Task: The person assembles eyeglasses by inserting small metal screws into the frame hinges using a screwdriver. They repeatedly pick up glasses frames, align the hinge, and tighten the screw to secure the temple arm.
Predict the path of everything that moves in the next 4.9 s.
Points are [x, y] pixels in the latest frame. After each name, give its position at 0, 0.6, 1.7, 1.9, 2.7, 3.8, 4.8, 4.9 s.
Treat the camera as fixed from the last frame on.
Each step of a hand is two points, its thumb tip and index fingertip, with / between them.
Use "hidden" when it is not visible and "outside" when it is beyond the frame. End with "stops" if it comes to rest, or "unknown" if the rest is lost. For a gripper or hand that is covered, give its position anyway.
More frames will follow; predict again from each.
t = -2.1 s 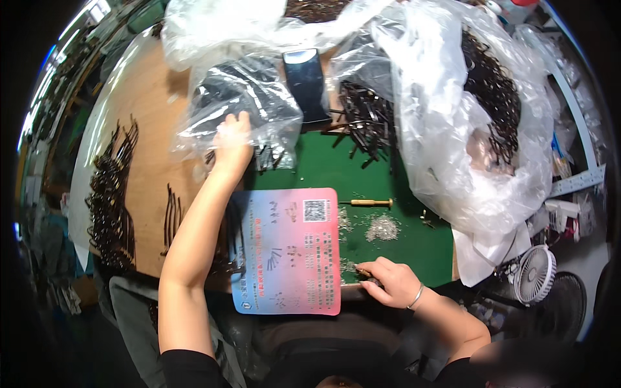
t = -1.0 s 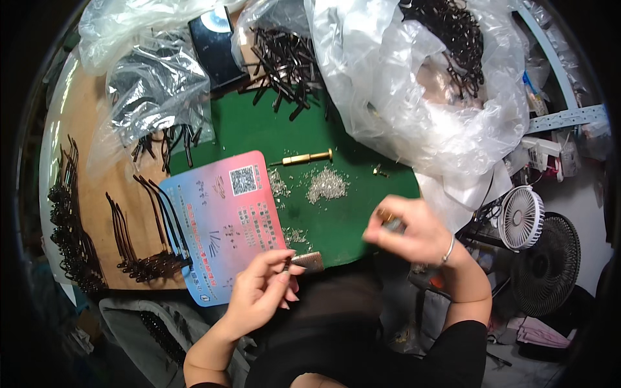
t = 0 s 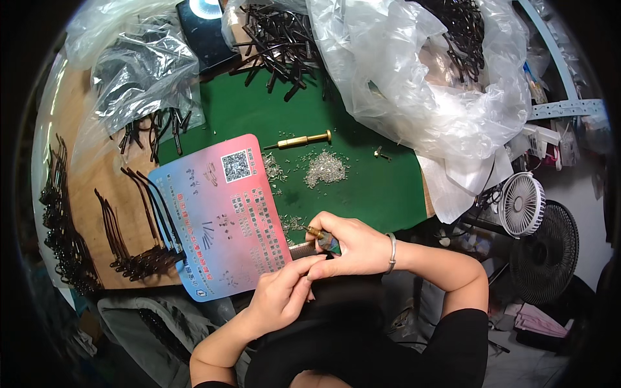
brass screwdriver with blue-grey cap: [323, 238] [351, 204] [309, 239] [301, 246] [317, 240] [331, 219] [374, 154] [375, 164]
dark temple arm: [300, 253] [291, 238] hidden hidden hidden hidden hidden hidden
left hand: [310, 275]/[320, 257] [286, 244]/[289, 227] [284, 242]/[283, 226] [284, 241]/[283, 225] [279, 237]/[280, 220] [280, 95]/[268, 72] [296, 247]/[304, 230] [297, 250]/[305, 234]
right hand: [310, 276]/[313, 236] [342, 218]/[329, 193] [314, 256]/[294, 240] [311, 256]/[296, 239] [308, 257]/[295, 237] [328, 231]/[323, 214] [376, 170]/[376, 159] [372, 181]/[370, 169]

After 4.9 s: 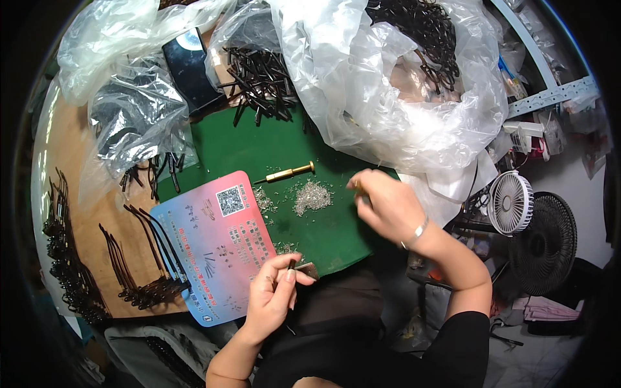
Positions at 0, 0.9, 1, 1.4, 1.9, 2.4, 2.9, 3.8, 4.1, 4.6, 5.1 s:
brass screwdriver with blue-grey cap: [359, 188] [324, 251] [324, 250] [342, 222] [340, 224] [320, 245] [299, 267] [307, 238] [352, 199] [426, 128] [473, 77]
dark temple arm: hidden hidden hidden hidden hidden hidden hidden [237, 249] [231, 266] [222, 294] [243, 290]
dark temple arm: [289, 294] [301, 292] [299, 291] [278, 269] [273, 272] [270, 275] [279, 271] [257, 280] [252, 295] [252, 285] [239, 282]
brown eyeglass frame front: hidden hidden hidden hidden hidden hidden hidden hidden hidden [425, 75] [441, 64]
left hand: [293, 273]/[300, 258] [312, 286]/[320, 267] [308, 284]/[317, 264] [281, 264]/[283, 244] [278, 267]/[278, 249] [275, 266]/[276, 249] [279, 268]/[276, 248] [253, 249]/[247, 224] [241, 257]/[239, 242] [246, 258]/[240, 251] [240, 243]/[240, 238]
right hand: [357, 205]/[354, 194] [311, 272]/[310, 256] [311, 274]/[312, 250] [334, 239]/[322, 218] [335, 238]/[317, 219] [318, 265]/[299, 246] [300, 272]/[287, 260] [315, 252]/[305, 228] [345, 210]/[342, 198] [431, 82]/[437, 89] [460, 67]/[461, 74]

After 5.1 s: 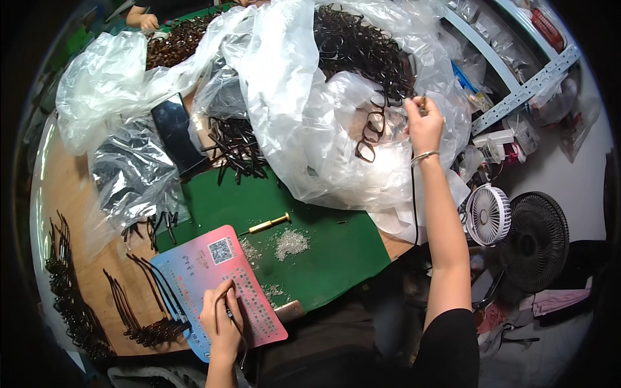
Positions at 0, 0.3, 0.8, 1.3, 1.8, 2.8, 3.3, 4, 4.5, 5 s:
brass screwdriver with blue-grey cap: [422, 107] [337, 272] [305, 308] [300, 293] [306, 286] [301, 292] [287, 295] [274, 305] [287, 295] [299, 286]
dark temple arm: [236, 330] [233, 334] [253, 334] [258, 331] [254, 337] [250, 343] [252, 345] [259, 343] [232, 340] [215, 356]
dark temple arm: [232, 325] [225, 323] [214, 320] [243, 335] [233, 337] [221, 317] [221, 316] [225, 321] [206, 282] [206, 278]
brown eyeglass frame front: [390, 103] [308, 287] [271, 322] [265, 327] [266, 333] [267, 336] [267, 337] [272, 335] [243, 299] [244, 298]
left hand: [228, 290]/[228, 285] [224, 295]/[220, 291] [242, 297]/[241, 293] [248, 301]/[247, 297] [250, 304]/[247, 299] [253, 302]/[254, 298] [252, 302]/[252, 297] [251, 300]/[252, 296] [219, 291]/[213, 275] [226, 312]/[222, 298]
right hand: [409, 101]/[411, 107] [327, 277]/[328, 271] [296, 319]/[293, 306] [296, 305]/[292, 288] [308, 299]/[286, 286] [303, 304]/[276, 299] [288, 310]/[266, 301] [285, 303]/[267, 293] [305, 311]/[284, 286] [301, 297]/[280, 285]

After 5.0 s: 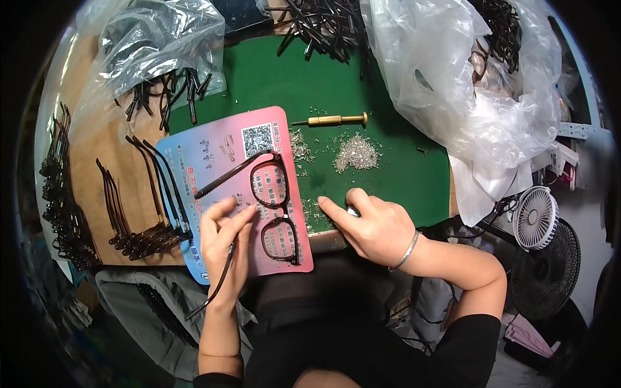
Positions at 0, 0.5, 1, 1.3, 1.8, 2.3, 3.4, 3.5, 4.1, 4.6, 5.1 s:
brass screwdriver with blue-grey cap: [351, 210] [354, 210] [342, 209] [335, 244] [333, 245] [318, 238] [347, 222] [344, 216] [347, 208] [349, 201] [344, 199]
dark temple arm: [219, 282] [277, 315] [279, 311] [272, 310] [273, 310] [267, 308] hidden hidden hidden hidden hidden
dark temple arm: [231, 173] [217, 170] [213, 166] [208, 155] [209, 154] [210, 151] hidden hidden hidden hidden hidden
brown eyeglass frame front: [276, 210] [272, 205] [272, 201] [273, 200] [272, 199] [272, 197] hidden hidden hidden hidden hidden
small stack of assembled eyeglasses: [146, 230] [146, 230] [146, 230] [146, 230] [146, 230] [146, 230] [146, 230] [143, 232] [155, 243] [81, 221] [74, 212]
left hand: [246, 222]/[247, 204] [291, 267]/[295, 260] [296, 255]/[292, 253] [290, 253]/[290, 253] [288, 252]/[289, 251] [290, 252]/[287, 253] [153, 252]/[148, 257] [187, 235]/[171, 233] [174, 268]/[161, 251] [88, 244]/[87, 240] [79, 227]/[82, 229]
right hand: [347, 225]/[329, 203] [347, 223]/[328, 200] [343, 222]/[318, 200] [334, 260]/[309, 251] [333, 259]/[305, 250] [330, 251]/[310, 241] [346, 232]/[334, 211] [346, 232]/[335, 210] [346, 214]/[340, 199] [344, 206]/[339, 189] [332, 199]/[328, 182]

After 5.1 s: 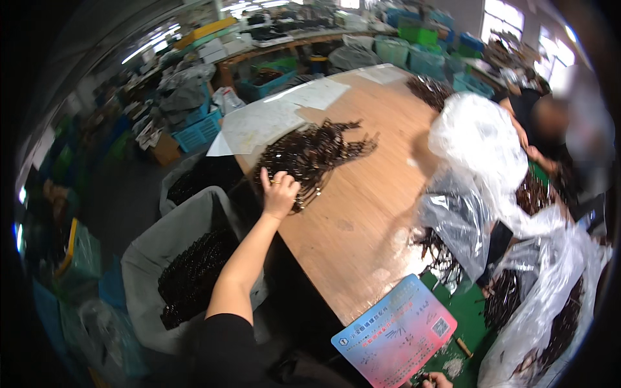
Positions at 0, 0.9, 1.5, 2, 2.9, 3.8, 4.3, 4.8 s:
brass screwdriver with blue-grey cap: [423, 379] [422, 382] outside outside outside outside outside [414, 386]
large stack of assembled eyeglasses: [299, 150] [314, 149] stops
dark temple arm: hidden hidden [433, 268] [418, 374] hidden [407, 377] [405, 373] [412, 374]
left hand: [295, 186]/[294, 190] [413, 273]/[422, 271] [439, 255]/[452, 247] [417, 375]/[423, 370] outside [406, 377]/[414, 372] [408, 375]/[415, 370] [408, 375]/[419, 368]
right hand: [421, 375]/[426, 367] [416, 385]/[422, 378] outside/[427, 387] outside outside outside/[441, 377] outside/[425, 380] outside/[415, 379]

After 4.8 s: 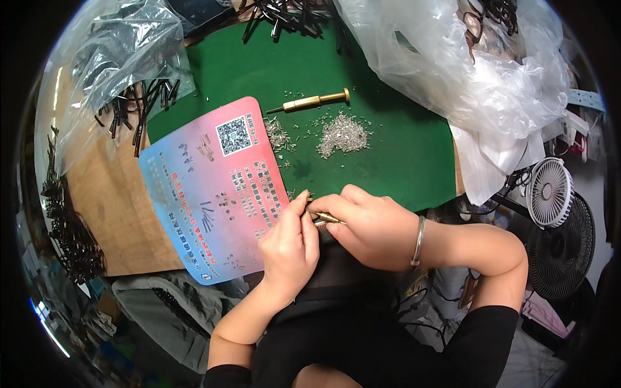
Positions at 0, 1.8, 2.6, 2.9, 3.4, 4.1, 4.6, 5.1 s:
brass screwdriver with blue-grey cap: [330, 218] [439, 117] [416, 114] [412, 116] [385, 212] [381, 197] [380, 178] [388, 187]
dark temple arm: [307, 209] [178, 100] [273, 300] [298, 274] [294, 286] [289, 262] [287, 268] [298, 266]
dark temple arm: hidden [215, 84] [300, 224] [319, 222] [334, 244] [326, 222] [310, 232] [324, 230]
dark temple arm: hidden [240, 33] [225, 63] stops
small gold hinge piece: hidden hidden [395, 120] [389, 124] [345, 231] [346, 216] [353, 183] [357, 201]
left hand: [305, 212]/[304, 192] [215, 94]/[222, 66] [297, 228]/[309, 209] [317, 223]/[328, 204] [334, 253]/[347, 233] [327, 235]/[337, 225] [312, 236]/[318, 217] [324, 235]/[330, 217]
right hand: [335, 227]/[317, 209] [428, 126]/[435, 112] [404, 128]/[412, 123] [395, 127]/[406, 124] [358, 232]/[362, 220] [358, 216]/[363, 207] [367, 188]/[371, 178] [363, 206]/[362, 202]

